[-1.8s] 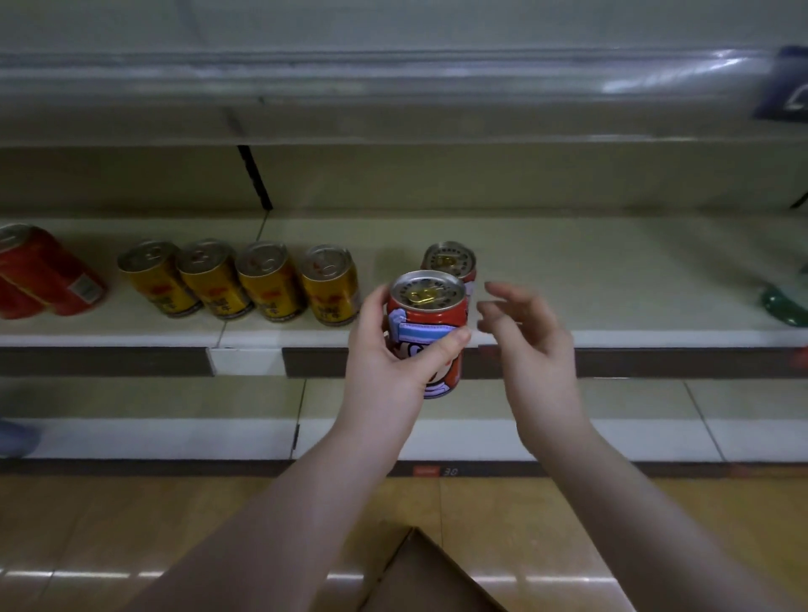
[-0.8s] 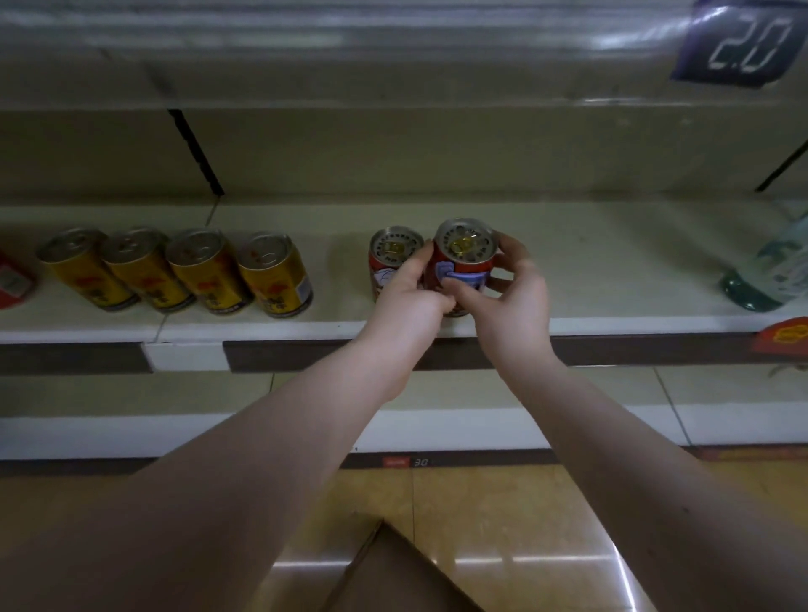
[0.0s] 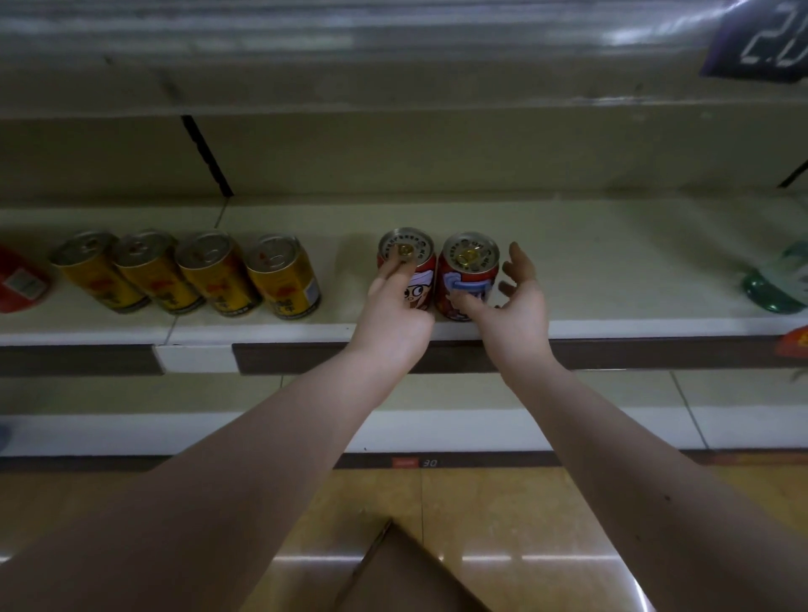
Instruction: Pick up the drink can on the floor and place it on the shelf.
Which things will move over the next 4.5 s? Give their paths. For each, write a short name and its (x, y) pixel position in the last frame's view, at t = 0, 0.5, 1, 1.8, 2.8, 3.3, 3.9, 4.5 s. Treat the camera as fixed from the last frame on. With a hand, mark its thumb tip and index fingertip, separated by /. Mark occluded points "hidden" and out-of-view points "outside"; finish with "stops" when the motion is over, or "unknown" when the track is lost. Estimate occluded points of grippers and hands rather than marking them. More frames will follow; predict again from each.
left hand: (428, 309)/(417, 251) (373, 244)/(385, 193) unknown
right hand: (456, 288)/(510, 240) (516, 256)/(480, 212) unknown

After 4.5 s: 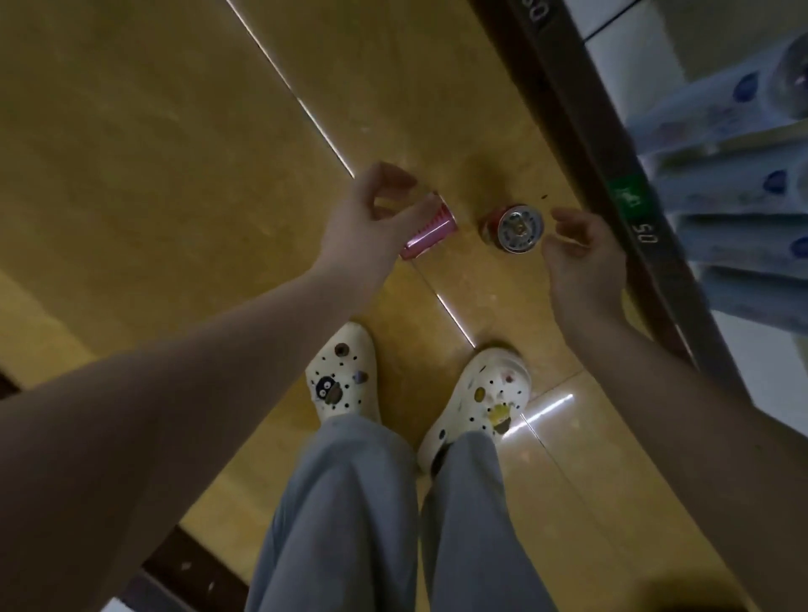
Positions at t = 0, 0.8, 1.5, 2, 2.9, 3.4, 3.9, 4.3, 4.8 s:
pink-red milk can with dark blue cartoon: (428, 228) (422, 223) (407, 223) (519, 94) hidden hidden hidden hidden hidden
red can with black-and-yellow cartoon: (511, 228) (507, 227) (504, 240) outside hidden hidden hidden hidden hidden
left hand: (438, 193)/(421, 184) (420, 256)/(392, 221) (438, 235)/(398, 195) outside unknown
right hand: (546, 227)/(552, 205) (496, 243)/(518, 194) (483, 256)/(538, 211) unknown

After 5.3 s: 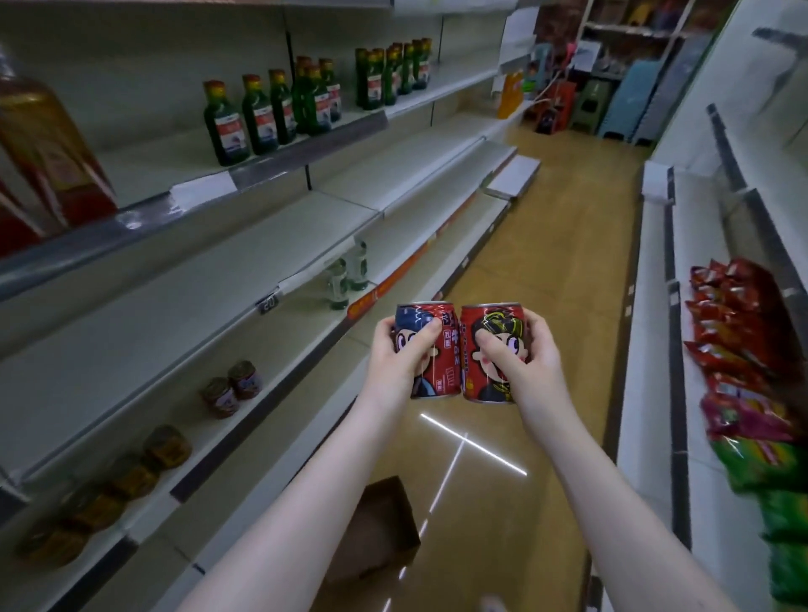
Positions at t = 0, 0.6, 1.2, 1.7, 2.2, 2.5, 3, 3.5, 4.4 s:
pink-red milk can with dark blue cartoon: (427, 350) (426, 289) (340, 322) (307, 327) (294, 342) (286, 352) (275, 355) (270, 354) (268, 356)
red can with black-and-yellow cartoon: (494, 352) (466, 279) (384, 289) (335, 301) (315, 319) (305, 329) (295, 335) (291, 334) (285, 342)
left hand: (441, 324)/(419, 312) (432, 265)/(400, 269) (340, 297)/(304, 306) (303, 307)/(274, 319) (295, 330)/(271, 335) (293, 341)/(271, 346) (285, 346)/(260, 355) (279, 349)/(253, 357) (278, 349)/(257, 366)
right hand: (479, 332)/(499, 305) (455, 270)/(449, 255) (373, 280)/(367, 265) (324, 299)/(315, 287) (304, 319)/(297, 310) (300, 333)/(295, 315) (292, 342)/(288, 321) (290, 341)/(285, 321) (285, 353)/(278, 327)

